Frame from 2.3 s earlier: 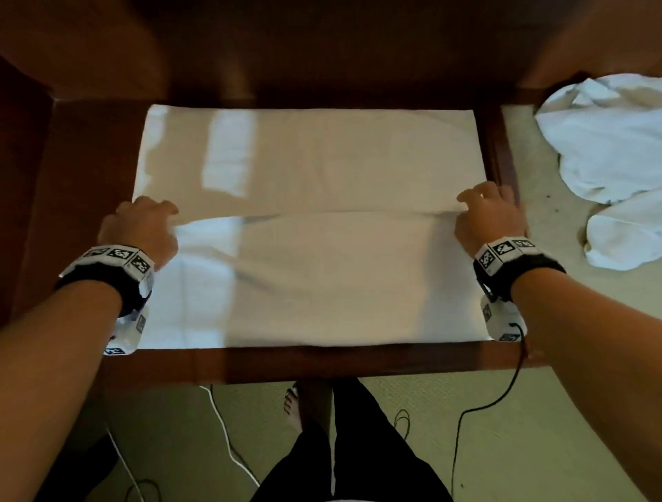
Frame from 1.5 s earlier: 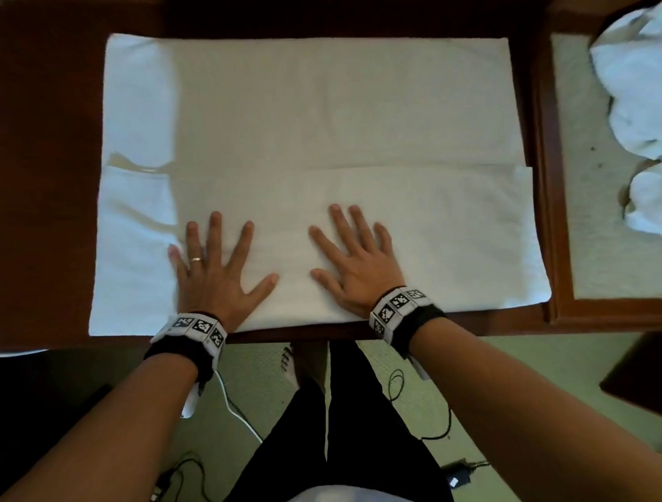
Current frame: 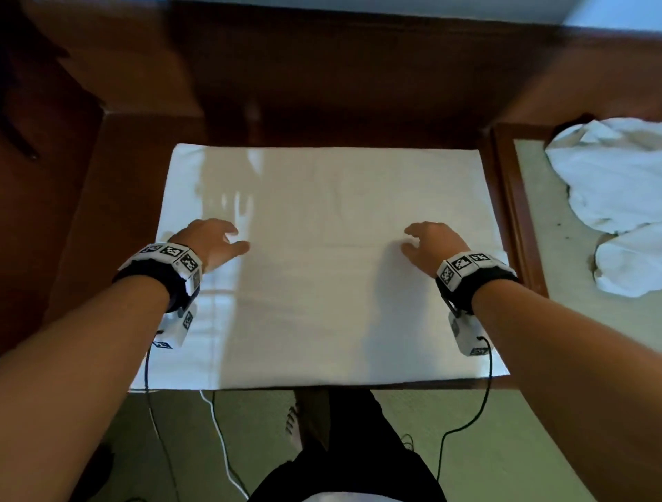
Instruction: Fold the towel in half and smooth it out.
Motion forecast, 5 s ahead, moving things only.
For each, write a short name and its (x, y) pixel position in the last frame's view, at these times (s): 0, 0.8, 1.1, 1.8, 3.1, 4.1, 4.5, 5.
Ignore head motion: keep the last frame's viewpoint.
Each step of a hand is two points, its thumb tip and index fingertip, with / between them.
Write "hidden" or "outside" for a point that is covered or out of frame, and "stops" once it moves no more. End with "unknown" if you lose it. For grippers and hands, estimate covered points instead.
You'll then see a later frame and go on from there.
white hotel towel with gold lettering: (323, 264) (335, 246) (338, 253) (324, 297) (337, 310) (321, 303) (297, 302) (318, 304)
left hand: (249, 241)/(236, 230) (251, 155)/(243, 147) (238, 163)/(223, 163) (224, 349)/(236, 313) (186, 384)/(187, 350) (307, 329)/(286, 285) (289, 325)/(269, 279) (293, 311)/(274, 273)
right hand: (405, 242)/(407, 229) (428, 157)/(437, 151) (450, 172)/(462, 173) (473, 361)/(460, 325) (414, 371)/(408, 343) (390, 317)/(398, 283) (492, 316)/(499, 300) (485, 289)/(495, 283)

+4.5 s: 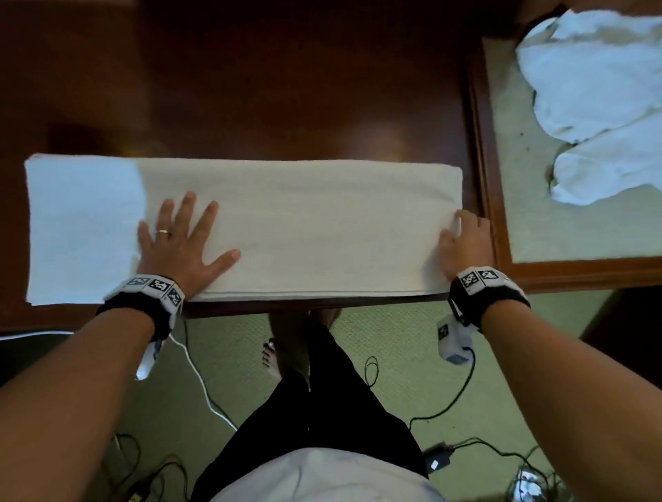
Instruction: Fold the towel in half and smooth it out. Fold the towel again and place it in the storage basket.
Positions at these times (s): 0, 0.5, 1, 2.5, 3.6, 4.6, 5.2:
white hotel towel with gold lettering: (246, 228) (269, 227) (390, 114) (365, 172) (362, 172) (344, 199) (483, 220)
left hand: (236, 250)/(212, 204) (241, 236)/(217, 198) (289, 222)/(278, 219) (260, 230)/(279, 211) (355, 146)/(362, 103) (308, 211)/(284, 196) (485, 208)/(452, 177)
right hand: (450, 231)/(457, 217) (443, 203)/(453, 198) outside (364, 289)/(366, 266) (398, 173)/(417, 153) (356, 239)/(383, 256) (548, 242)/(554, 256)

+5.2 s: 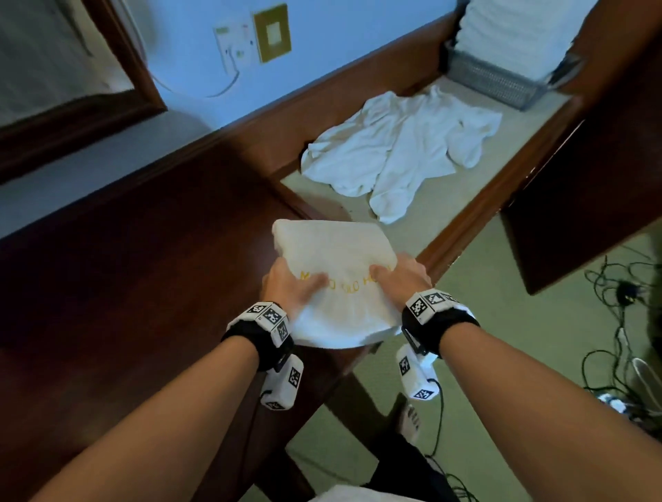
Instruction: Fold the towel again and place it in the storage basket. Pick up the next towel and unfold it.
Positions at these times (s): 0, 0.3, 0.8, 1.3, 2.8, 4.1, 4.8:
white hotel towel with gold lettering: (337, 279) (507, 173) outside outside outside outside outside
left hand: (328, 276)/(304, 271) (444, 182)/(426, 178) (600, 44)/(566, 77) outside outside outside (438, 68)/(427, 74)
right hand: (374, 264)/(389, 265) (493, 181)/(504, 187) (654, 86)/outside outside outside outside (491, 39)/(492, 46)

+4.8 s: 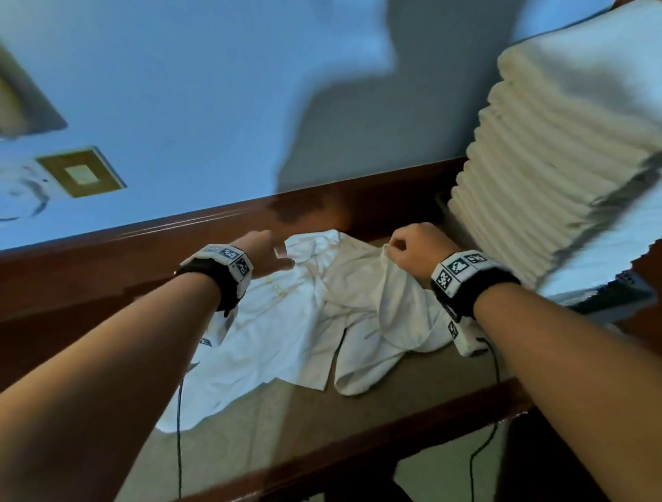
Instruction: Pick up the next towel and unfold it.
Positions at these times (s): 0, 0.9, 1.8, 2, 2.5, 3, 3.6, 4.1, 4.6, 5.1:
white hotel towel with gold lettering: (274, 326) (259, 360) (184, 243) (153, 239) (185, 299) (156, 297) (166, 296) (181, 307) (226, 328) (177, 335)
left hand: (293, 263)/(282, 262) (285, 282)/(291, 279) outside outside outside outside unknown
right hand: (387, 250)/(391, 259) (310, 296)/(309, 295) (2, 262)/(49, 258) outside outside (100, 266)/(92, 279) outside outside outside outside

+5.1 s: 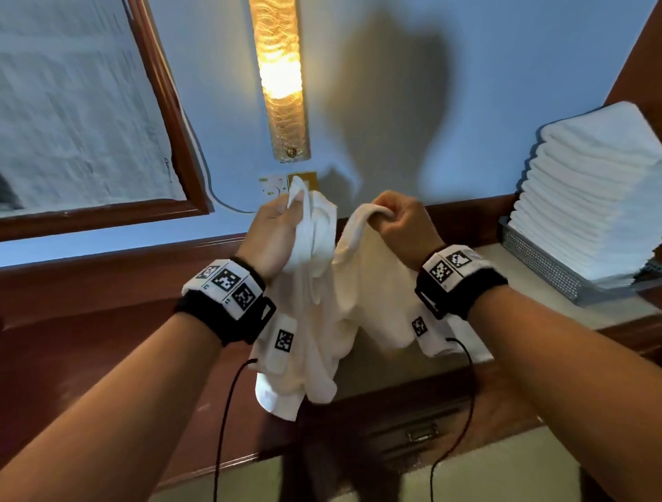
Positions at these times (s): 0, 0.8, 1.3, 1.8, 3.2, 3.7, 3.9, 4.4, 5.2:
white hotel towel with gold lettering: (331, 300) (150, 406) outside outside outside outside outside outside outside
left hand: (303, 191)/(312, 219) outside/(64, 246) outside outside unknown
right hand: (370, 217)/(369, 221) (281, 327)/(269, 337) (1, 335)/(36, 369) (249, 446)/(246, 483) unknown

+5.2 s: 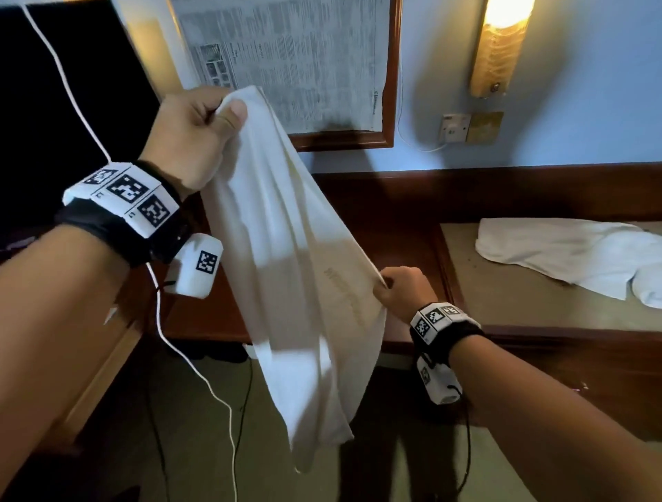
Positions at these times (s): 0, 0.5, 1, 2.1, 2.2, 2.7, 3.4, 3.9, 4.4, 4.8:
white hotel towel with gold lettering: (300, 279) (320, 305) (342, 308) (342, 307) (340, 314) (331, 303) (391, 290) (349, 296) (358, 276) (371, 268)
left hand: (240, 97)/(222, 139) (234, 110)/(220, 154) (375, 161)/(353, 184) (334, 165)/(316, 184) (363, 189)/(346, 206) (346, 178)/(332, 196) (360, 231)/(360, 237) (337, 226)/(331, 238) (335, 209)/(331, 218) (337, 183)/(337, 196)
right hand: (377, 287)/(386, 295) (468, 302)/(469, 297) (390, 187)/(399, 209) (479, 337)/(475, 326) (436, 288)/(435, 269) (360, 171)/(353, 174) (424, 131)/(411, 132) (375, 183)/(361, 182) (360, 140)/(347, 137) (395, 135)/(377, 132)

